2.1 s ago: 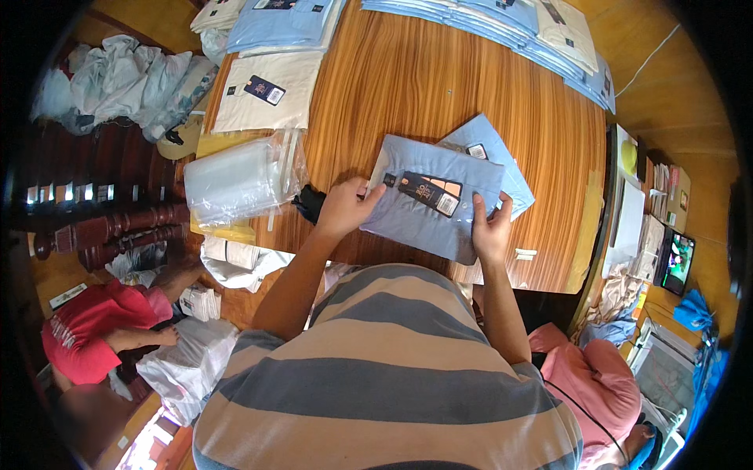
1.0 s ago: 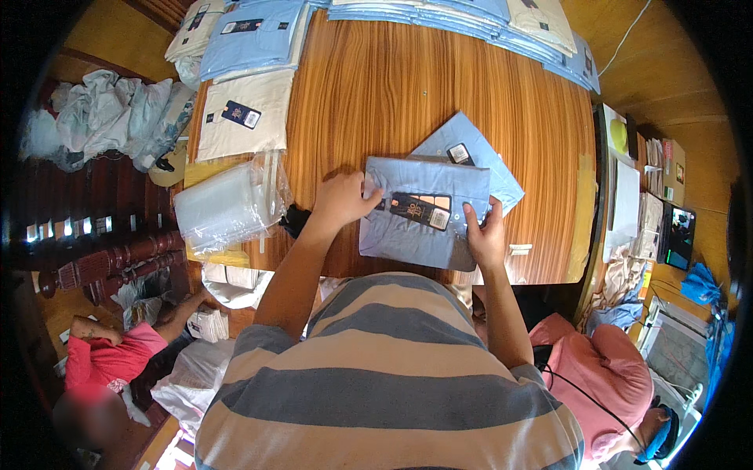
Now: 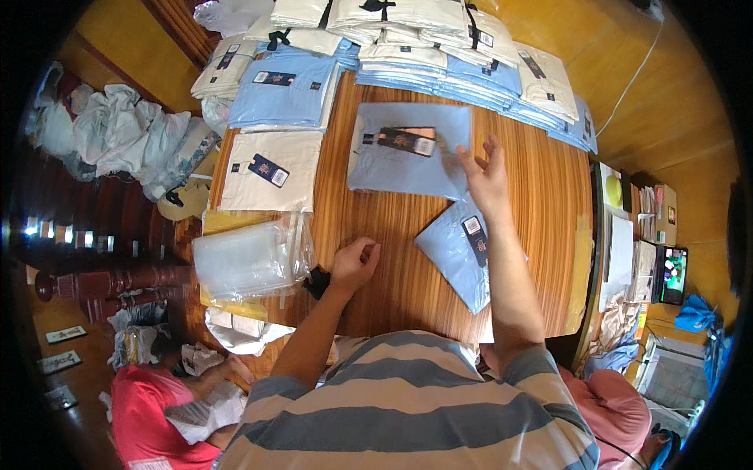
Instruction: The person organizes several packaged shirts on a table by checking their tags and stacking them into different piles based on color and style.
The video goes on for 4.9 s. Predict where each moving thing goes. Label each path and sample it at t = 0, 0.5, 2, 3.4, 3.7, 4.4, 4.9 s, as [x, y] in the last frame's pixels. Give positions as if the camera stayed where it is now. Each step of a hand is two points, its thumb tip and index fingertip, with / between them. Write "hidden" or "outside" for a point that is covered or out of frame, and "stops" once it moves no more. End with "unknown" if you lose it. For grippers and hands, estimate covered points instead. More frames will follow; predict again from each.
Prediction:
blue packaged shirt with navy and orange tags: [409, 149] [372, 123] stops
light blue packaged shirt: [461, 249] [470, 247] [490, 234] [466, 136] stops
cream packaged shirt: [545, 80] [545, 80] [545, 80] [545, 80] [545, 80] [547, 79] [513, 247]
left hand: [378, 246]/[373, 245] [395, 245]/[392, 239] [382, 309]/[388, 286] [398, 266]/[395, 241] [387, 268]/[384, 245] [390, 264]/[388, 241] [398, 264]/[394, 242]
right hand: [462, 147]/[487, 138] [490, 284]/[513, 269] [467, 286]/[490, 255] [471, 171]/[475, 142] [491, 156]/[499, 134] [553, 87]/[560, 92] [549, 234]/[546, 222]

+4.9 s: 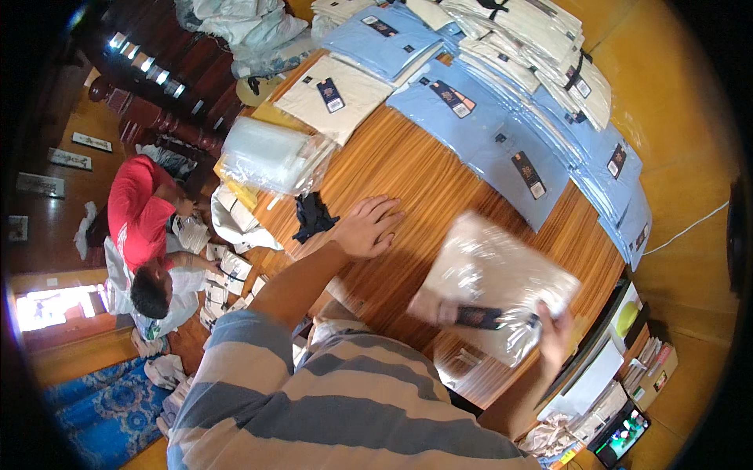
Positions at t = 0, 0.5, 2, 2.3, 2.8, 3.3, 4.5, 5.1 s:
cream packaged shirt: [497, 289] [416, 268] [454, 265] [515, 188] [522, 167] stops
cream packaged shirt: hidden hidden hidden [437, 295] [437, 295] [431, 290] [471, 282] [488, 278]
left hand: [390, 236]/[400, 214] [395, 232]/[401, 217] [429, 262]/[436, 240] [508, 197]/[501, 183] [511, 178]/[510, 184] [377, 284]/[374, 275] [405, 233]/[406, 227] [418, 291]/[428, 281]
right hand: [540, 305]/[545, 293] [458, 267]/[487, 251] [506, 302]/[495, 304] [497, 310]/[489, 312] [497, 312]/[490, 314] [462, 305]/[478, 297] [503, 320]/[500, 311] [454, 311]/[479, 298]

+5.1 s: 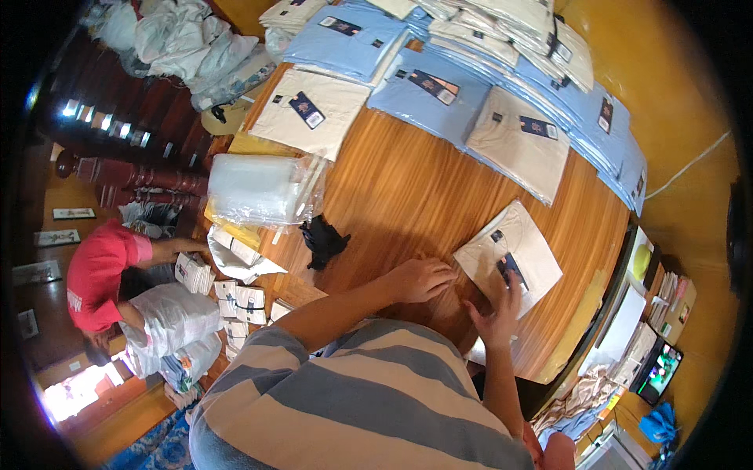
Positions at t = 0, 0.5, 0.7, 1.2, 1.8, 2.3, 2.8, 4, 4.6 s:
cream packaged shirt: [508, 260] [583, 234] [579, 202] [579, 194] stops
light blue packaged shirt: [629, 176] [629, 176] [629, 176] [629, 176] [629, 176] [624, 165] [631, 173] [470, 295] [465, 271]
left hand: [443, 288]/[450, 276] [433, 244]/[433, 237] [426, 240]/[426, 234] [418, 237]/[418, 235] [415, 237]/[415, 234] [417, 235]/[419, 232] [422, 245]/[422, 239] [423, 295]/[414, 292] [401, 235]/[401, 220]
right hand: [483, 298]/[504, 280] [561, 265]/[565, 251] [560, 231]/[561, 216] [562, 218]/[565, 206] [579, 208]/[585, 201] [625, 189]/[620, 194] [634, 183]/[629, 186] [480, 331]/[500, 320] [464, 327]/[477, 327]

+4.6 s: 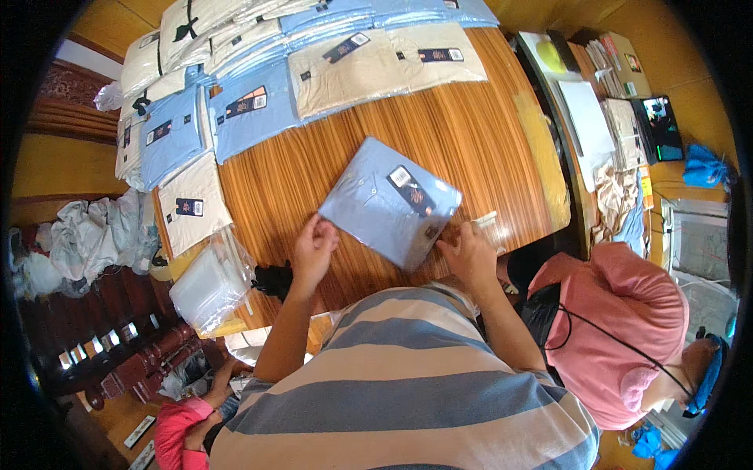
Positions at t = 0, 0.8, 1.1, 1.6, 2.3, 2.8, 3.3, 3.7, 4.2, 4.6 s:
light blue packaged shirt: [389, 204] [386, 140] [338, 70] [348, 58] [348, 58] [348, 58] [348, 58] hidden hidden hidden
light blue packaged shirt: [468, 11] [468, 11] [468, 11] [462, 1] [442, 97] [375, 218] [345, 107] [341, 68] [342, 56] [342, 56]
light blue packaged shirt: hidden hidden hidden hidden [467, 2] [467, 2] [467, 2] [467, 2] [467, 2] [448, 8]
left hand: [325, 224]/[318, 213] [316, 151]/[309, 149] [327, 108]/[298, 83] [355, 111]/[339, 73] [398, 155]/[417, 144] [329, 235]/[320, 219] [288, 130]/[272, 116] [321, 129]/[291, 73] [327, 124]/[283, 84] [360, 177]/[335, 152]
right hand: [438, 247]/[452, 236] [428, 128]/[431, 117] [399, 43]/[404, 36] [475, 10]/[478, 15] [452, 140]/[466, 126] [425, 201]/[437, 197] [386, 90]/[403, 83] [373, 117]/[365, 54] [399, 66]/[409, 35] [465, 19]/[482, 25]

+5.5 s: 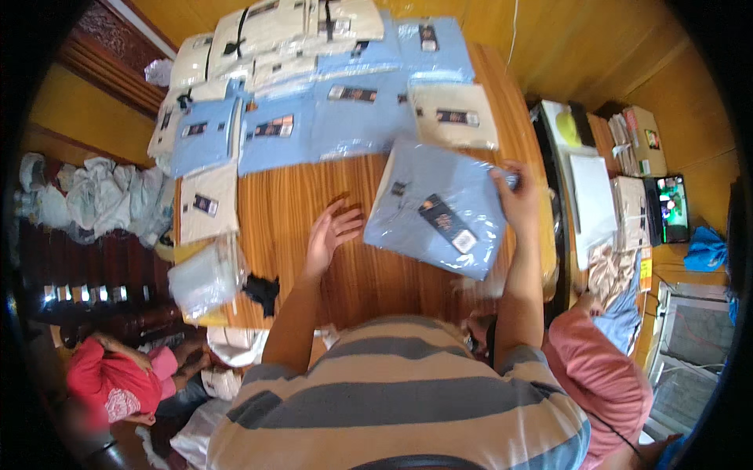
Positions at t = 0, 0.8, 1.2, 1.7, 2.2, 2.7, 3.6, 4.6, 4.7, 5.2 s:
light blue packaged shirt: [438, 208] [376, 169] [362, 116] stops
light blue packaged shirt: [433, 47] [433, 47] [433, 47] [459, 39] [395, 273] [369, 269] [211, 200] [203, 203] stops
light blue packaged shirt: hidden hidden hidden [426, 44] [426, 44] [426, 44] [426, 44] [433, 46] [458, 42] [440, 174]
left hand: [328, 213]/[343, 204] [336, 196]/[333, 183] [330, 133]/[312, 130] [363, 211]/[344, 182] [329, 252]/[363, 256] [335, 292]/[330, 270] [197, 225]/[184, 223] [332, 288]/[321, 265] [332, 294]/[325, 271] [339, 251]/[342, 234]
right hand: [496, 177]/[507, 169] [433, 165]/[443, 162] [436, 80]/[441, 87] [474, 27]/[478, 26] [434, 231]/[432, 230] [402, 278]/[408, 255] [277, 232]/[281, 233] [439, 56]/[442, 61] [457, 35]/[465, 37] [503, 158]/[511, 150]

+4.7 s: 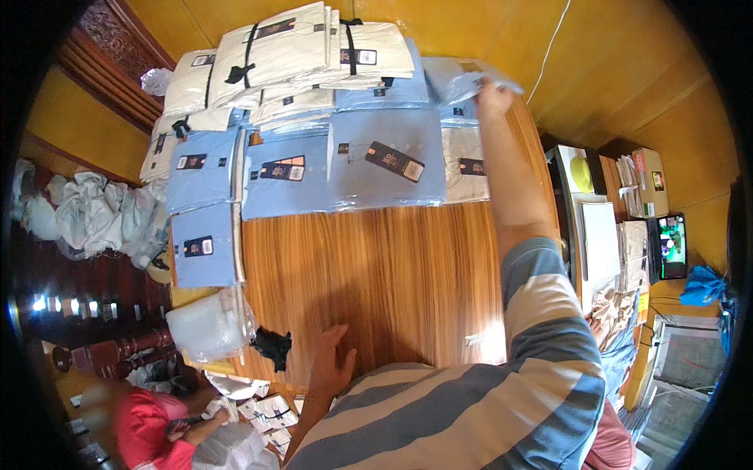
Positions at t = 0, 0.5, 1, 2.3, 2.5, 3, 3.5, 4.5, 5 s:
light blue packaged shirt: [471, 81] [479, 260] [389, 339] [383, 162] [380, 163] [380, 165] [380, 165] hidden hidden
light blue packaged shirt: hidden hidden hidden [388, 330] [387, 330] [435, 277] [428, 256] [366, 159] [360, 158]
left hand: [349, 354]/[340, 332] [356, 315]/[356, 293] [360, 335]/[358, 325] [369, 181]/[373, 151] [371, 198]/[370, 162] [383, 347]/[379, 314] [387, 259]/[372, 241] [330, 182]/[309, 170] [318, 191]/[301, 172]
right hand: [469, 73]/[476, 75] [536, 236]/[544, 227] [432, 332]/[439, 326] [424, 330]/[435, 325] [424, 329]/[433, 325] [412, 359]/[413, 356] [453, 292]/[461, 288] [462, 134]/[456, 138] [446, 106]/[444, 114]

